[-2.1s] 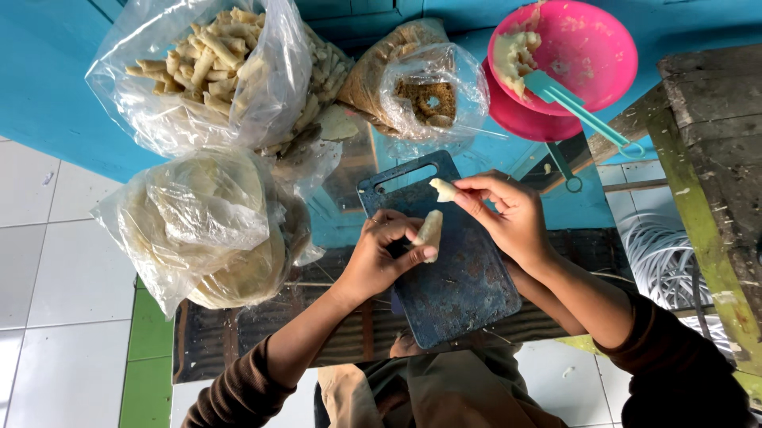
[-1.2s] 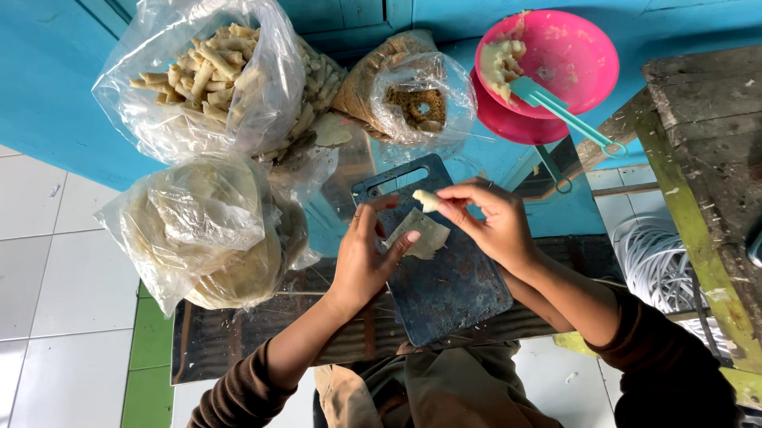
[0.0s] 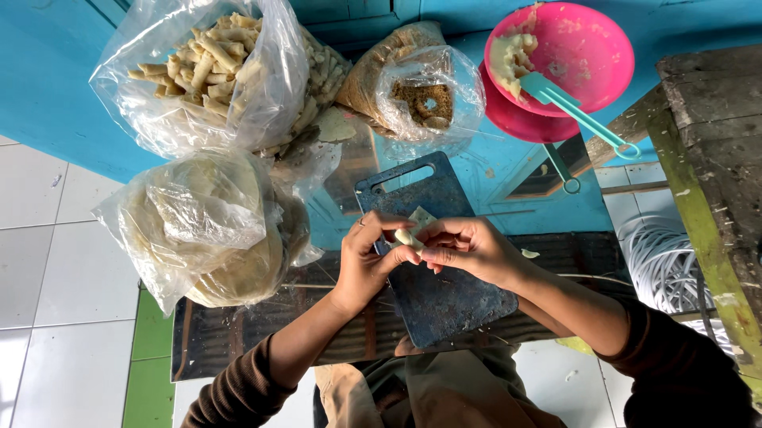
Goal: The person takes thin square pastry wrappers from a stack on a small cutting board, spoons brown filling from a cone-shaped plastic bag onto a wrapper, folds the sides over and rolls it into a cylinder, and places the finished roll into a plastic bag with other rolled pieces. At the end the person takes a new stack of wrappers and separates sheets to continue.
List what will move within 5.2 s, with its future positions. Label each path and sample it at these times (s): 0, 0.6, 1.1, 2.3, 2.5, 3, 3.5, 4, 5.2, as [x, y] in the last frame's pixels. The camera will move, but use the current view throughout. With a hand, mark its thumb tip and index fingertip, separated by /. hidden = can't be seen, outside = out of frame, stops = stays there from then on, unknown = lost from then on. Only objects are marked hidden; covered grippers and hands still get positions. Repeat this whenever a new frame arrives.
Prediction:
small rolled pastry: [408, 238] [412, 241] [409, 242] [380, 144] [229, 21] hidden hidden hidden hidden
thin pastry wrapper for a filled roll: [423, 221] [423, 221] [423, 221] [434, 221] [439, 217] [433, 205] [415, 203] [422, 209] [424, 214]
small clear plastic spoon: [461, 128] [461, 128] [461, 128] hidden hidden [468, 96] [454, 97] [452, 90] [452, 101]
left hand: [419, 258]/[407, 229] [415, 255]/[409, 232] [419, 255]/[404, 235] [415, 228]/[403, 218] [418, 217]/[407, 210] [428, 196]/[427, 178] [394, 202]/[387, 177] [405, 213]/[393, 191] [403, 219]/[392, 196]
right hand: [429, 256]/[414, 243] [434, 251]/[425, 233] [432, 255]/[426, 234] [406, 141]/[413, 132] [259, 45]/[261, 14] [479, 90]/[487, 84] [462, 94]/[466, 86] [455, 89]/[459, 83] [458, 102]/[458, 96]

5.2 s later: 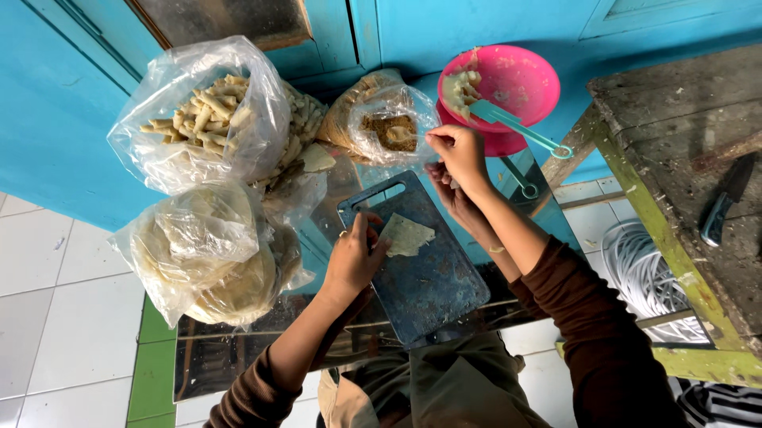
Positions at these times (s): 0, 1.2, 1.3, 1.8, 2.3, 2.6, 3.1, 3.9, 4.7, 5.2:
small clear plastic spoon: [419, 136] [433, 236] [436, 222] [413, 151] stops
left hand: [387, 242]/[375, 222] [414, 260]/[387, 220] [412, 258]/[387, 219] [408, 256]/[389, 222] [394, 261]/[399, 251] [397, 262]/[399, 259] [388, 270]/[401, 259] [392, 270]/[398, 260] [400, 247]/[398, 247] [406, 251]/[399, 249]
right hand: [425, 136]/[424, 131] [466, 233]/[461, 224] [470, 218]/[465, 209] [425, 213]/[437, 193] [418, 244]/[425, 230] [417, 247]/[417, 239] [423, 256]/[413, 247] [438, 262]/[408, 254] [416, 264]/[407, 248] [415, 250]/[419, 242]

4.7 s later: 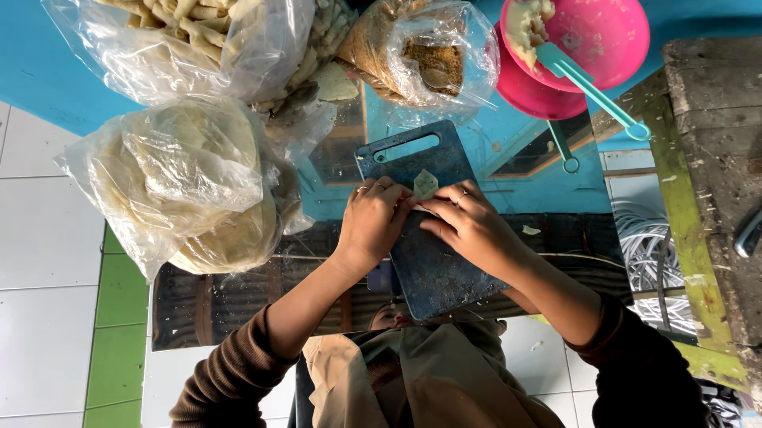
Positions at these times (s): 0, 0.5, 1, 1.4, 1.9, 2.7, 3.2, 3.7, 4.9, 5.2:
thin pastry wrapper for a filled roll: [424, 188] [427, 189] [427, 190] [428, 189] [433, 184] [428, 192] [431, 159] [431, 154] [416, 169] [416, 174]
left hand: [412, 200]/[409, 198] [418, 205]/[411, 201] [416, 213]/[416, 203] [421, 202]/[410, 196] [421, 199]/[421, 194] [415, 186]/[409, 175] [397, 163]/[392, 146] [420, 170]/[406, 132] [415, 176]/[396, 146] [415, 181]/[395, 151]
right hand: [428, 222]/[422, 203] [427, 205]/[434, 197] [432, 211]/[436, 203] [432, 203]/[440, 195] [438, 199]/[441, 192] [444, 209]/[436, 194] [457, 168]/[439, 138] [444, 158]/[442, 138] [578, 71]/[553, 57] [571, 80]/[541, 70]

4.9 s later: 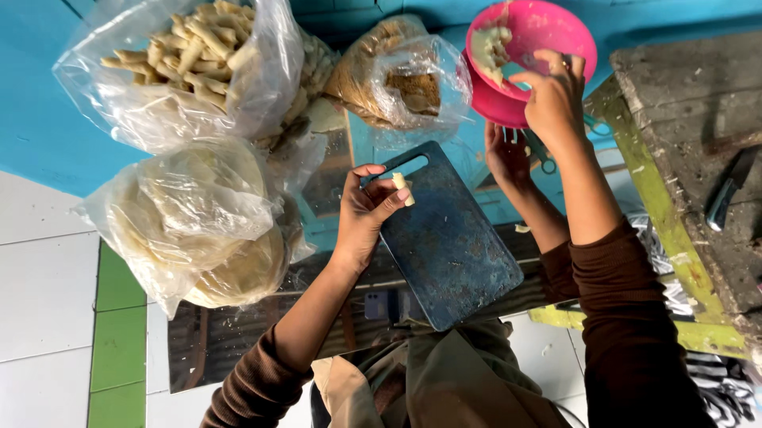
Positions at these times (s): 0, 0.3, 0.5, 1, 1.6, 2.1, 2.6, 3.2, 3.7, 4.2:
left hand: [403, 195]/[381, 170] [403, 200]/[381, 175] [402, 199]/[381, 174] [402, 199]/[381, 175] [390, 194]/[364, 168] [389, 197]/[369, 173] [385, 193]/[367, 166] [393, 197]/[376, 161] [398, 200]/[375, 159] [397, 199]/[371, 157]
right hand: [535, 87]/[511, 78] [531, 96]/[503, 89] [531, 98]/[504, 91] [535, 102]/[509, 94] [433, 186]/[411, 186] [433, 188]/[396, 181] [433, 182]/[406, 175] [429, 189]/[402, 185] [441, 182]/[411, 179] [445, 186]/[405, 183]

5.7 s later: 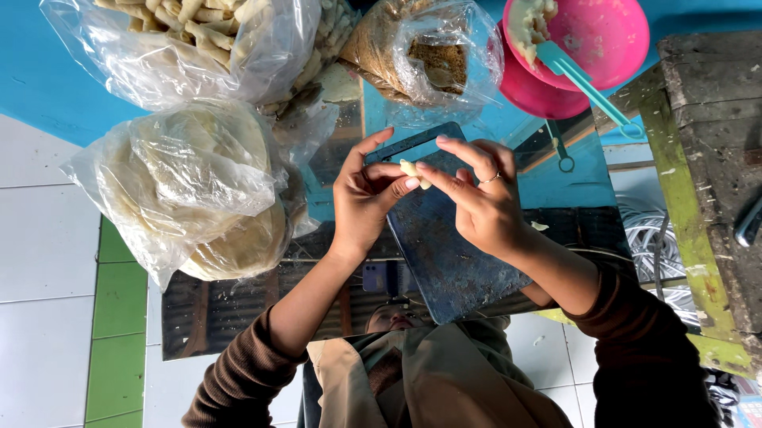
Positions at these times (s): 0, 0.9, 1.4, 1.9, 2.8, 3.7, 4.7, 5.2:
thin pastry wrapper for a filled roll: [416, 174] [407, 166] [318, 95] hidden hidden hidden hidden hidden
clear plastic bag of pastry wrappers: [175, 178] [175, 178] [175, 178] [175, 178] [125, 135] [380, 240] [407, 244] [355, 247]
small stack of cut pastry wrappers: hidden hidden hidden hidden hidden [394, 228] [402, 246] [355, 240]
left hand: [413, 183]/[389, 134] [406, 175]/[376, 135] [319, 108]/[305, 94] outside [119, 150]/[87, 119] [356, 248]/[348, 220] [341, 238]/[371, 217] [291, 252]/[319, 229]
right hand: [463, 173]/[423, 163] [427, 184]/[441, 176] [464, 104]/[482, 78] [455, 105]/[468, 75] [437, 97]/[445, 71] [415, 173]/[402, 163] [416, 169]/[416, 152] [468, 114]/[465, 119]

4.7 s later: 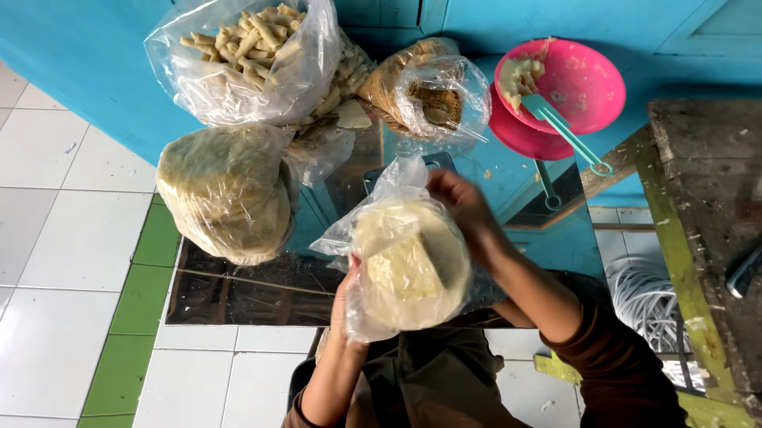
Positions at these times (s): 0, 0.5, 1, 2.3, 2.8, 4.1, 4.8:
clear plastic bag of pastry wrappers: [405, 262] [358, 258] [356, 260] [350, 277] [356, 283] [241, 340] [205, 149]
small stack of cut pastry wrappers: [405, 270] [362, 258] [363, 259] [360, 278] [362, 284] [386, 213] [386, 213]
left hand: [349, 254]/[380, 241] [303, 261]/[332, 245] [304, 264]/[335, 246] [299, 275]/[327, 256] [310, 288]/[327, 264] [175, 384]/[194, 338] [142, 133]/[129, 107]
right hand: [424, 200]/[425, 185] [474, 157]/[472, 162] [471, 231]/[446, 231] [396, 278]/[380, 238] [398, 285]/[376, 252] [413, 200]/[422, 162] [228, 108]/[244, 106]

